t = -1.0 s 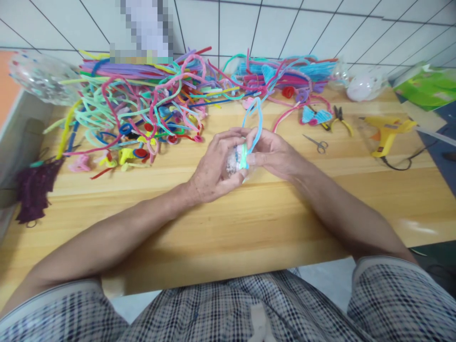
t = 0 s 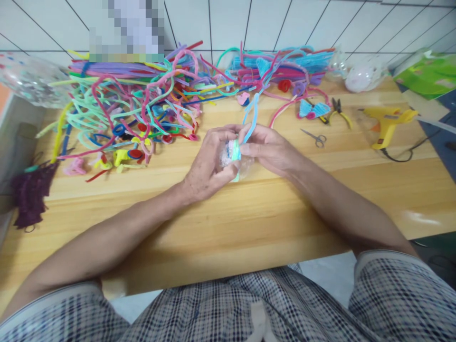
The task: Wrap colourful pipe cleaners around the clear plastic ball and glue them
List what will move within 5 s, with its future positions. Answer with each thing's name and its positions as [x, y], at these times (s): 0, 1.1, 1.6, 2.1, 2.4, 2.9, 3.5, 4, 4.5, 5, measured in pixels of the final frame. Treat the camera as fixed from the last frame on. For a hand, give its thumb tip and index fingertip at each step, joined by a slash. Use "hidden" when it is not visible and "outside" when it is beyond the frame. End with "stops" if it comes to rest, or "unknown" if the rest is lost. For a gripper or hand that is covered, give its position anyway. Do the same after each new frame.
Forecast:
right hand: [236, 150]/[239, 143] [236, 149]/[243, 141] [235, 147]/[243, 140] [236, 147]/[242, 140] [234, 146]/[243, 140] [235, 144]/[243, 138] [236, 142]/[243, 136] [235, 149]/[241, 142] [237, 145]/[242, 141] [239, 141]/[242, 142]

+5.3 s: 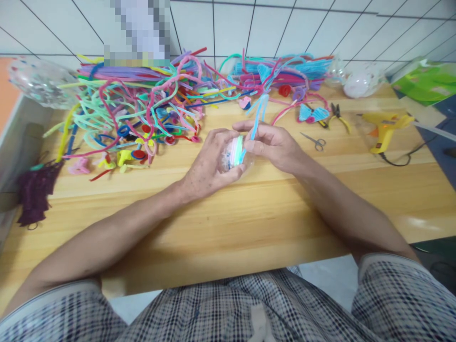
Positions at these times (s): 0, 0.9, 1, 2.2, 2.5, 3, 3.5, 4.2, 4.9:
light blue pipe cleaner: [257, 118] [260, 117] [266, 111] [256, 127] stops
left hand: [244, 169]/[243, 137] [243, 170]/[244, 139] [242, 171]/[244, 139] [244, 167]/[244, 147] [244, 167]/[244, 147] [241, 168]/[243, 145] [239, 161]/[237, 140] [239, 180]/[248, 138] [237, 182]/[249, 136]
right hand: [239, 147]/[245, 149] [240, 152]/[250, 151] [241, 152]/[251, 151] [242, 148]/[247, 146] [241, 153]/[247, 150] [235, 151]/[238, 144] [235, 150]/[234, 140] [236, 143]/[237, 141] [235, 144]/[238, 140]

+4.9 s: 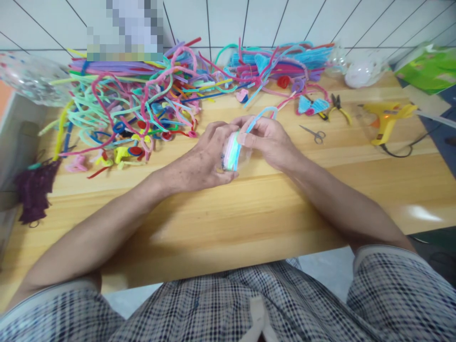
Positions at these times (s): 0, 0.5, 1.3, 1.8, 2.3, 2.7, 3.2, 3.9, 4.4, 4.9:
light blue pipe cleaner: [255, 119] [254, 119] [238, 126] [234, 139] [229, 135] [227, 134] [227, 137] [227, 136] [229, 139] [246, 126]
left hand: [235, 177]/[246, 129] [237, 174]/[246, 130] [235, 155]/[239, 130] [234, 150]/[237, 127] [233, 149]/[235, 127] [231, 150]/[231, 123] [235, 151]/[231, 132] [233, 147]/[229, 133] [232, 163]/[230, 128] [237, 171]/[229, 128]
right hand: [232, 137]/[235, 134] [232, 134]/[237, 134] [237, 121]/[245, 123] [232, 151]/[235, 141] [230, 171]/[225, 137] [228, 170]/[224, 133] [228, 168]/[223, 134] [229, 167]/[224, 132] [230, 162]/[225, 130] [314, 144]/[321, 131]

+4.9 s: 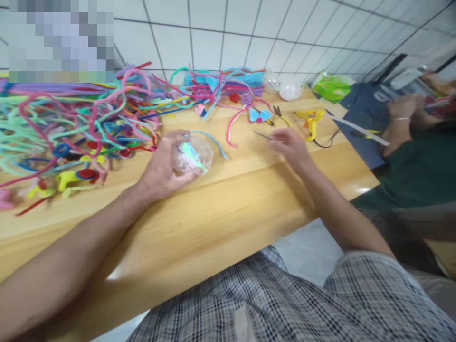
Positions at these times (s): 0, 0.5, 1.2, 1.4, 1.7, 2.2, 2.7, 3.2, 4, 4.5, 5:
light blue pipe cleaner: [207, 135] [206, 135] [198, 143] stops
yellow hot glue gun: [311, 119] [312, 117] [238, 138] [235, 137] [233, 138] [236, 138] [237, 138] [238, 138] [241, 137] stops
left hand: [205, 176]/[191, 138] [206, 170]/[188, 134] [210, 167]/[192, 132] stops
right hand: [270, 145]/[272, 134] [306, 123]/[309, 123] [239, 153]/[235, 154] [238, 153]/[231, 151] [237, 153]/[231, 153] [237, 153]/[233, 152] [236, 153]/[234, 153] [232, 154]/[233, 153] [233, 153]/[237, 154] stops

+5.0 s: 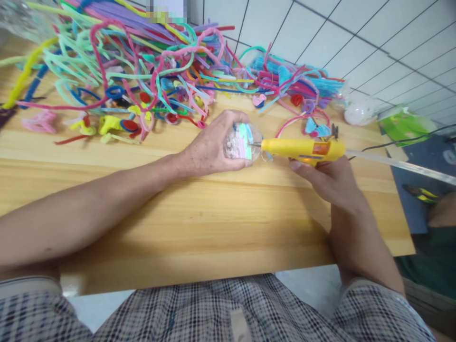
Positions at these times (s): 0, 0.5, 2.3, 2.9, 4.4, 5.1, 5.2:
light blue pipe cleaner: [250, 133] [250, 134] [264, 133] [257, 130] [251, 136] stops
yellow hot glue gun: [306, 149] [307, 149] [384, 155] stops
left hand: [249, 168]/[250, 123] [250, 168]/[250, 123] [244, 166]/[247, 124] [248, 168]/[255, 130] [249, 175]/[257, 128] [251, 152]/[253, 128] [250, 151]/[252, 128]
right hand: [286, 163]/[289, 165] [287, 163]/[289, 165] [352, 172]/[363, 177] [249, 136]/[256, 131] [241, 147]/[254, 131] [237, 143]/[251, 128] [238, 144]/[250, 126]

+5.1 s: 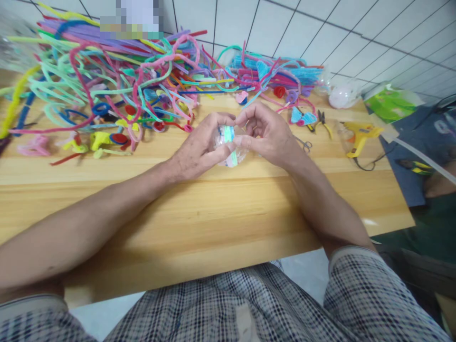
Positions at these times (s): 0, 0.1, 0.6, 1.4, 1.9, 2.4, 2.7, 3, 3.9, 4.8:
left hand: [236, 148]/[236, 125] [235, 148]/[236, 126] [234, 148]/[232, 124] [232, 152]/[231, 127] [231, 149]/[233, 122] [229, 153]/[226, 116] [230, 150]/[229, 124] [230, 150]/[228, 123] [230, 152]/[229, 126] [225, 153]/[229, 124]
right hand: [222, 141]/[234, 125] [223, 143]/[234, 124] [226, 158]/[222, 126] [224, 156]/[223, 125] [231, 157]/[224, 138] [226, 157]/[221, 134] [227, 157]/[223, 136] [230, 159]/[225, 138] stops

